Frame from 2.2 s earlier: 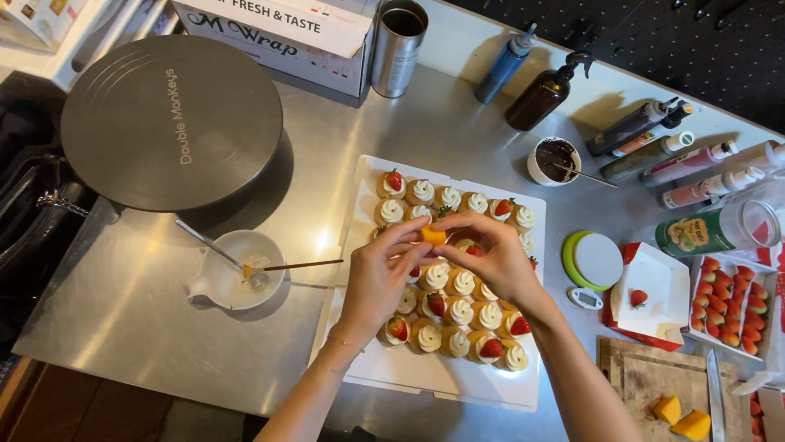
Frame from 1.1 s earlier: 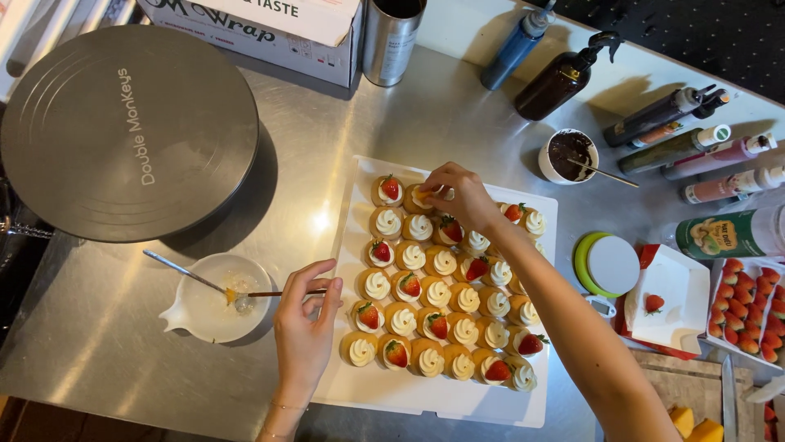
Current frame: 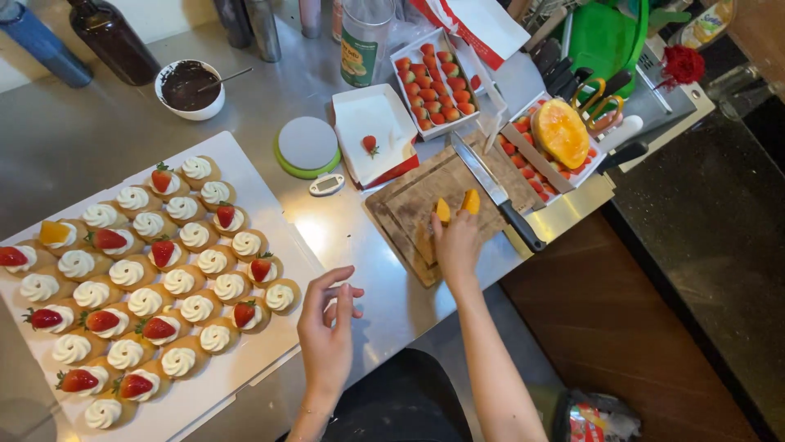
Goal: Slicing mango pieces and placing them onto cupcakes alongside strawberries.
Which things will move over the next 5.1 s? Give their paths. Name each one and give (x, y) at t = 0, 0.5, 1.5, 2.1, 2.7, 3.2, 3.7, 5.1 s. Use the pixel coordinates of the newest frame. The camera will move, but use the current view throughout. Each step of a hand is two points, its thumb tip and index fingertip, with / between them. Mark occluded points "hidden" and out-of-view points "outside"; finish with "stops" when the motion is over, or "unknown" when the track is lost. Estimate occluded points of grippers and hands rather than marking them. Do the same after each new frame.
mango piece: (443, 212) (447, 225) outside outside outside outside outside (189, 160)
left hand: (348, 291)/(347, 273) (358, 285)/(370, 276) outside outside outside outside outside (59, 294)/(50, 286)
right hand: (435, 214)/(456, 223) (433, 234)/(436, 222) outside outside outside outside outside (200, 162)/(189, 156)

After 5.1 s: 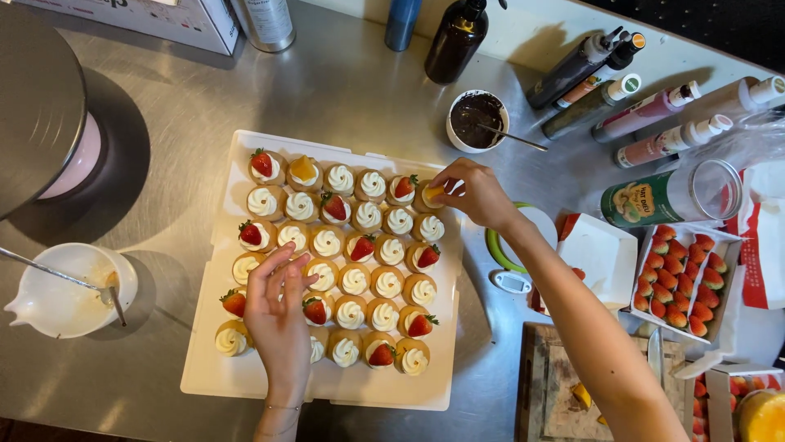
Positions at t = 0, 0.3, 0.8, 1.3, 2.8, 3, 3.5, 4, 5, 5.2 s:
mango piece: (581, 395) (581, 395) (581, 395) hidden (74, 317) (73, 313) (66, 324) (20, 333) (115, 318) (219, 316)
thin wooden-handled brush: (116, 302) (116, 302) hidden hidden outside outside outside outside (95, 332) (127, 320)
left hand: (295, 270)/(291, 253) (293, 277)/(288, 261) (459, 384)/(466, 360) outside/(540, 431) outside outside outside outside (64, 365)/(89, 312) (193, 355)/(202, 306)
right hand: (439, 199)/(435, 187) (443, 196)/(442, 172) (624, 435)/(639, 413) (592, 382)/(598, 375) outside outside outside outside (117, 343)/(145, 336) (164, 396)/(165, 369)

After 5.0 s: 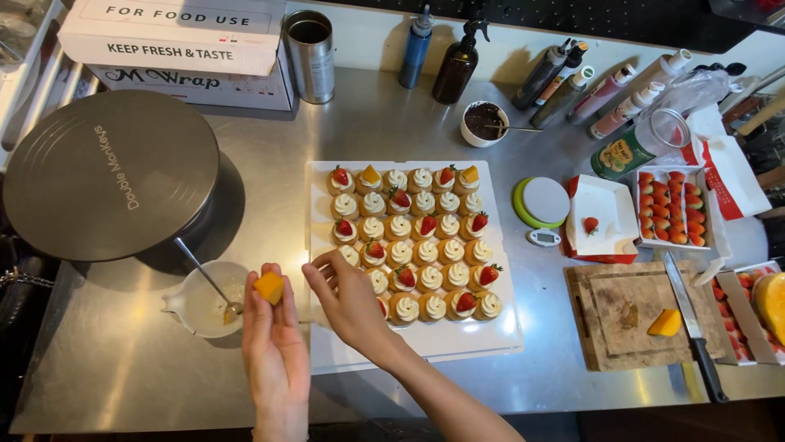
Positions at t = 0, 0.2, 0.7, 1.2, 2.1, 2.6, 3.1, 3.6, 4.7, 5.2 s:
mango piece: (269, 286) (360, 256) (439, 187) (426, 197) stops
mango piece: (657, 327) (657, 327) (657, 327) (657, 327) (657, 327) (657, 327) (662, 345) (522, 315) (190, 339) (198, 332)
thin wooden-handled brush: (251, 304) (259, 304) (259, 304) (259, 304) (259, 304) (259, 304) (259, 304) (259, 304) (240, 276) (221, 265)
left hand: (262, 301)/(261, 273) (353, 276)/(345, 250) (370, 283)/(356, 266) (326, 321)/(309, 309) unknown
right hand: (305, 271)/(310, 277) (361, 280)/(362, 258) (442, 192)/(438, 185) (432, 201)/(427, 195) (535, 225)/(541, 212) (666, 338)/(678, 335) (666, 342)/(666, 340) (542, 327)/(532, 308) (254, 237)/(250, 265) (228, 217)/(231, 248)

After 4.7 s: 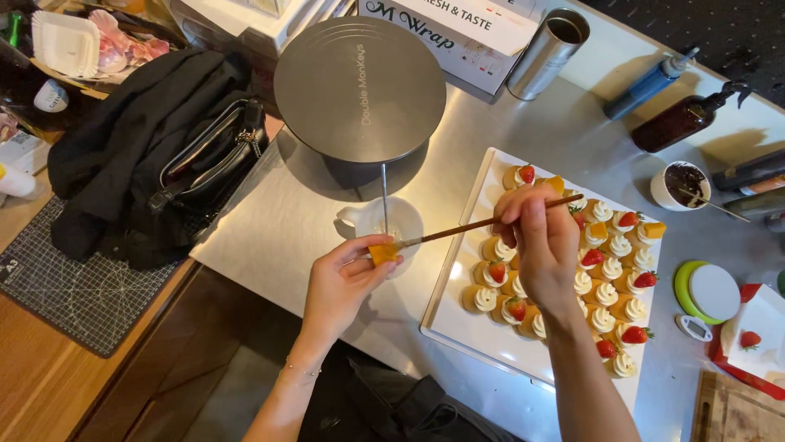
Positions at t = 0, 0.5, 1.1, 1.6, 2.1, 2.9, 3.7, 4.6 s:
mango piece: (383, 253) (399, 251) (390, 241) (382, 237) (353, 243) (568, 298) (569, 231) (544, 231)
thin wooden-handled brush: (487, 222) (492, 206) (472, 242) (505, 213) (417, 238) (414, 247) stops
left hand: (396, 270)/(384, 237) (408, 269)/(402, 231) (398, 262)/(391, 221) (394, 257)/(382, 215) (355, 257)/(355, 227) (560, 311)/(577, 278) (462, 280)/(454, 256) (454, 276)/(446, 255)
right hand: (531, 195)/(502, 217) (537, 168)/(509, 195) (486, 230)/(471, 242) (564, 200)/(523, 216) (442, 230)/(431, 232) (567, 312)/(571, 293) (570, 241)/(573, 229) (548, 238)/(549, 227)

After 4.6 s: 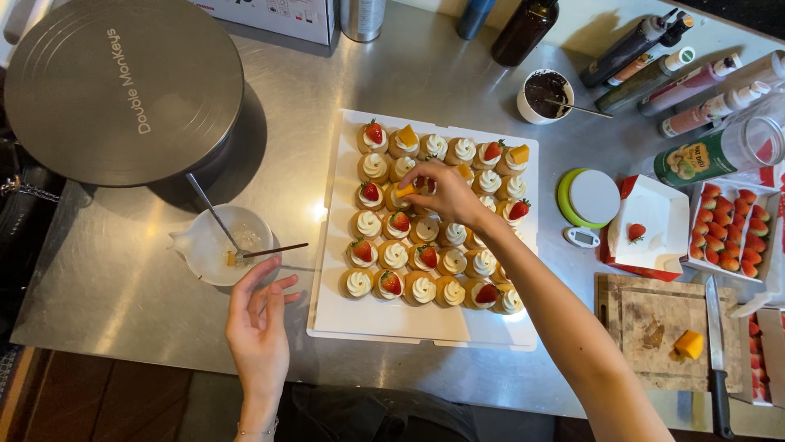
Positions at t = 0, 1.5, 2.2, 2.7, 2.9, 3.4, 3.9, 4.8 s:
mango piece: (406, 190) (432, 197) stops
mango piece: (687, 345) (687, 345) (687, 345) (687, 345) (687, 342) (671, 355) (424, 364) (160, 256)
thin wooden-handled brush: (269, 252) (269, 252) (269, 252) (269, 252) (269, 252) (269, 252) (269, 252) (233, 265)
left hand: (280, 288)/(271, 265) (284, 289)/(276, 265) (280, 292)/(269, 268) (425, 287)/(425, 266) (533, 313)/(535, 288) (596, 351)/(600, 340) (410, 354)/(423, 331) (137, 259)/(159, 237)
right hand: (409, 199)/(406, 187) (441, 206)/(437, 195) (453, 205)/(452, 182) (701, 365)/(710, 377) (677, 343)/(692, 354) (676, 354)/(679, 358) (436, 386)/(427, 364) (227, 257)/(221, 271)

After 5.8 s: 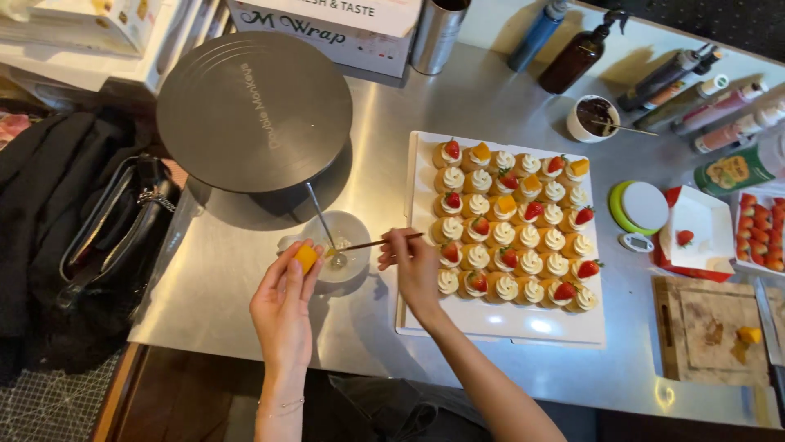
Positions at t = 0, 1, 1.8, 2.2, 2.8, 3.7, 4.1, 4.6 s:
mango piece: (305, 257) (617, 303) (580, 201) (625, 176) (589, 217) (533, 235) (533, 234) (565, 236)
left hand: (295, 266)/(304, 248) (607, 309)/(605, 275) (500, 319)/(482, 300) (473, 312)/(456, 296) (476, 321)/(458, 307) (421, 343)/(406, 325) (419, 334)/(405, 318) (451, 324)/(440, 304)
right hand: (394, 235)/(384, 240) (611, 317)/(610, 296) (583, 209)/(580, 198) (625, 185)/(626, 173) (591, 225)/(586, 214) (539, 241)/(535, 232) (541, 239)/(537, 229) outside

